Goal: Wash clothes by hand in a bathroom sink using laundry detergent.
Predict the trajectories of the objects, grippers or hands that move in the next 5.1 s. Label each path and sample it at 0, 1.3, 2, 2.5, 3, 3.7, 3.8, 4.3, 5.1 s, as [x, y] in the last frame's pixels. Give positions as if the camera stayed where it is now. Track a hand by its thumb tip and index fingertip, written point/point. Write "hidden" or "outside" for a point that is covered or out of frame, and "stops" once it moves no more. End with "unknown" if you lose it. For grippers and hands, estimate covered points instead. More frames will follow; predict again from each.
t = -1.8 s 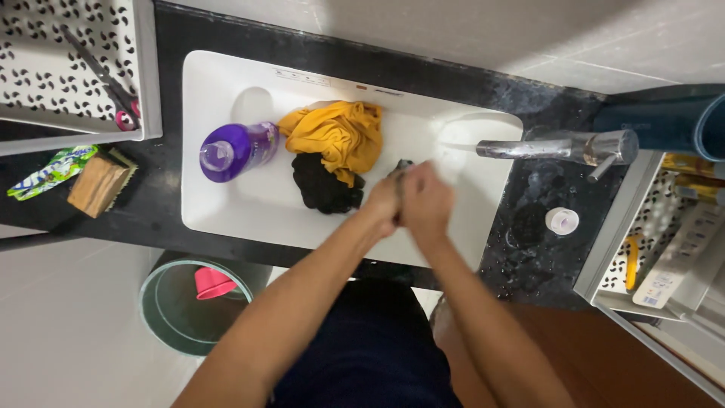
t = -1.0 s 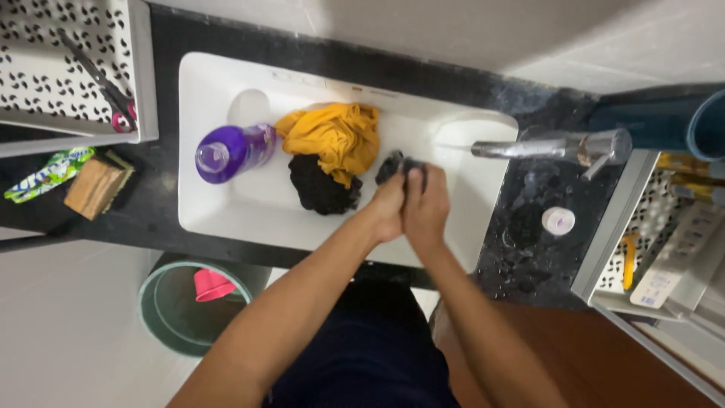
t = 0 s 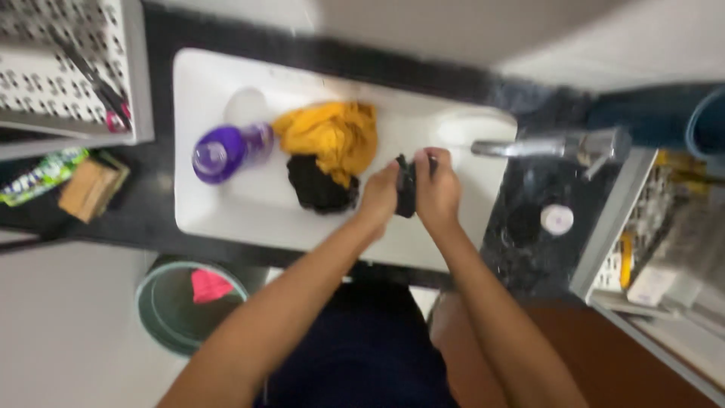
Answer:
dark grey sock: [406, 187] [415, 180] [416, 180] [404, 189] [404, 201] [406, 201] [414, 176] [434, 167] [409, 183]
left hand: [396, 167]/[408, 179] [410, 177]/[418, 194] [402, 183]/[403, 203] [410, 176]/[417, 186] [403, 179]/[417, 191] [407, 173]/[414, 180] [408, 172]/[416, 184] [424, 199]/[420, 182] [409, 173]/[415, 188]
right hand: [417, 162]/[429, 161] [407, 182]/[409, 196] [434, 170]/[444, 154] [407, 171]/[413, 187] [417, 161]/[419, 171] [411, 174]/[412, 188] [412, 180]/[412, 193] [454, 149]/[457, 142] [426, 175]/[423, 182]

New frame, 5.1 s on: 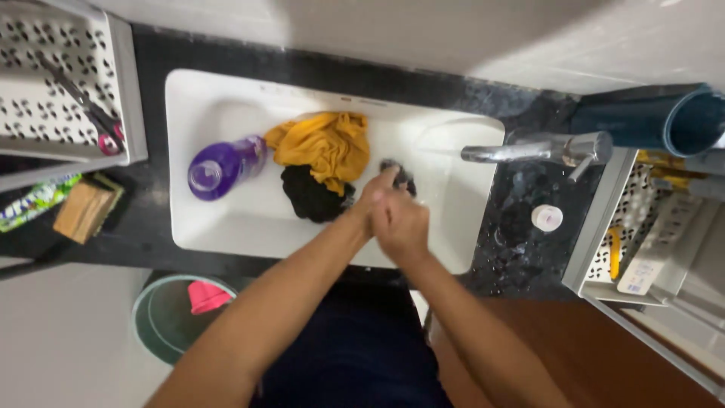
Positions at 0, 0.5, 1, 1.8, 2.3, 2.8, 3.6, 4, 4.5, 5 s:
dark grey sock: [400, 179] [396, 174] [400, 175] [422, 168] [400, 183] [403, 178] [424, 152] [403, 159] [400, 184] [415, 174]
left hand: [399, 170]/[406, 184] [404, 176]/[419, 183] [390, 163]/[405, 177] [411, 190]/[418, 169] [381, 153]/[418, 176] [412, 173]/[424, 179] [410, 193]/[412, 183] [405, 169]/[418, 200] [417, 150]/[416, 155] [411, 148]/[424, 160]
right hand: [416, 171]/[414, 177] [413, 168]/[413, 171] [358, 215]/[376, 217] [419, 147]/[423, 157] [415, 172]/[409, 163] [399, 176]/[397, 181] [422, 149]/[423, 150] [432, 142]/[434, 136] [399, 217]/[394, 231] [434, 142]/[423, 148]

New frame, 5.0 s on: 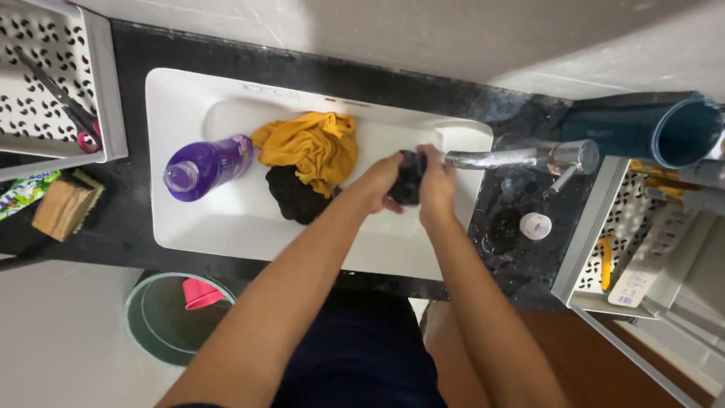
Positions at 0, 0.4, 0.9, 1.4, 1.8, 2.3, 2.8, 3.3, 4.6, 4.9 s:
dark grey sock: [409, 177] [405, 168] [399, 177] [414, 159] [396, 143] [394, 176] [409, 180] [387, 185] [373, 180] [379, 189]
left hand: [406, 150]/[419, 163] [398, 143]/[407, 157] [395, 140]/[409, 156] [408, 135]/[414, 158] [363, 125]/[362, 128] [392, 172]/[401, 185] [405, 204]/[395, 198] [371, 159]/[393, 179] [365, 151]/[386, 172] [380, 176]/[388, 188]
right hand: [428, 145]/[417, 151] [421, 141]/[413, 151] [408, 142]/[404, 143] [427, 132]/[415, 147] [446, 133]/[429, 141] [399, 166]/[397, 173] [406, 144]/[400, 151] [365, 202]/[373, 205] [338, 216]/[357, 218] [373, 180]/[378, 188]

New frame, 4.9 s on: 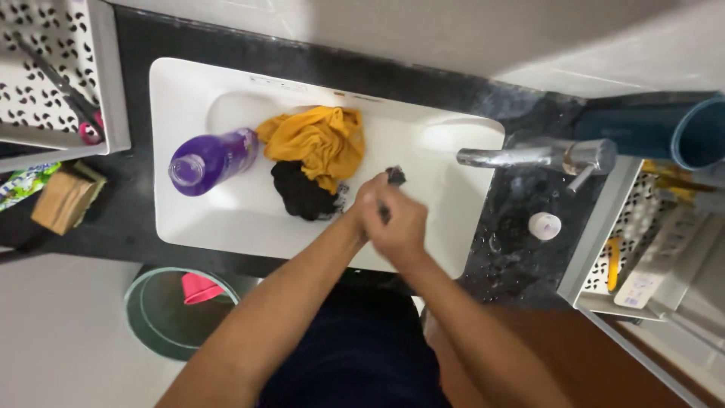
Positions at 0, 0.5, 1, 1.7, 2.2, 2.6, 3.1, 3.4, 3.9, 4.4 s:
dark grey sock: [391, 185] [412, 179] [418, 153] [403, 169] [409, 197] [403, 177] [405, 171] [409, 160] [408, 169] [408, 200]
left hand: [391, 171]/[399, 184] [405, 160]/[401, 167] [416, 214]/[419, 192] [390, 165]/[405, 182] [412, 196]/[405, 203] [370, 165]/[361, 159] [354, 159]/[341, 159] [367, 180]/[365, 162] [407, 193]/[407, 187] [360, 173]/[366, 158]
right hand: [387, 176]/[391, 184] [424, 159]/[439, 154] [442, 122]/[440, 125] [381, 192]/[392, 205] [423, 166]/[415, 180] [458, 184]/[443, 176] [474, 187]/[482, 180] [452, 176]/[456, 175] [418, 205]/[435, 182] [458, 194]/[430, 189]

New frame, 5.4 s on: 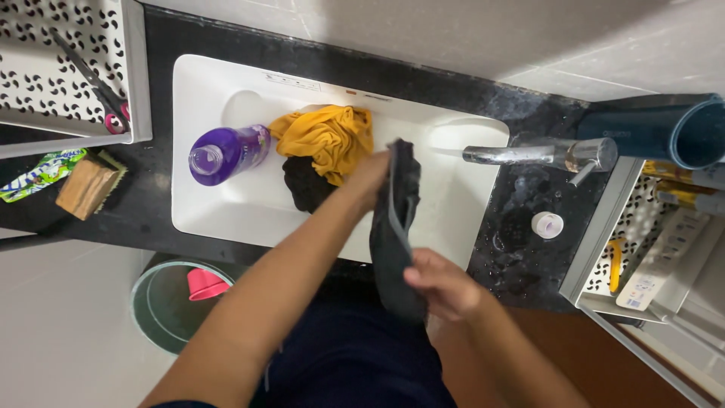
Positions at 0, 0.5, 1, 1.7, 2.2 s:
dark grey sock: [395, 227] [411, 191] [403, 165] [379, 168] [406, 185]
left hand: [397, 149]/[409, 159] [368, 224]/[358, 223] [372, 193]/[364, 191] [392, 172]/[405, 192] [418, 220]/[399, 224]
right hand: [410, 271]/[387, 270] [440, 215]/[454, 211] [427, 177]/[431, 179] [371, 210]/[382, 215] [431, 158]/[408, 167]

